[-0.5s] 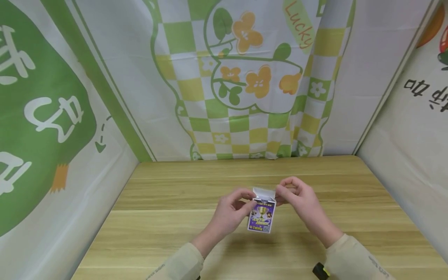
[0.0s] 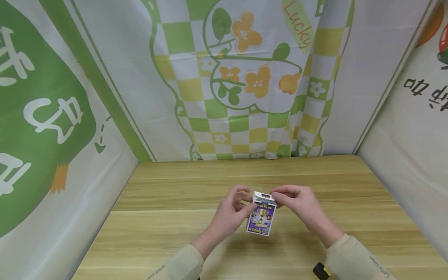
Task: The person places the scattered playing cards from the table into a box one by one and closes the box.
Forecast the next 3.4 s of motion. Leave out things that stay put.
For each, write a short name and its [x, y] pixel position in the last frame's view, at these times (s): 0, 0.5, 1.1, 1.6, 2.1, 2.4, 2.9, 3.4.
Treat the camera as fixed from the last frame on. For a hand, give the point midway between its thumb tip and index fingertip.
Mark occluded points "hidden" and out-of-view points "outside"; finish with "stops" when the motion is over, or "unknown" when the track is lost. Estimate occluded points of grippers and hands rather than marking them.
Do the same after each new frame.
purple playing card box: [261, 217] [261, 217] [261, 217] [259, 216] [259, 213] [257, 214] [257, 224] [255, 236]
left hand: [247, 198] [250, 196] [250, 198] [248, 198] [246, 198] [245, 198] [242, 206] [241, 218]
right hand: [264, 191] [264, 194] [263, 198] [262, 197] [261, 196] [260, 196] [257, 206] [253, 218]

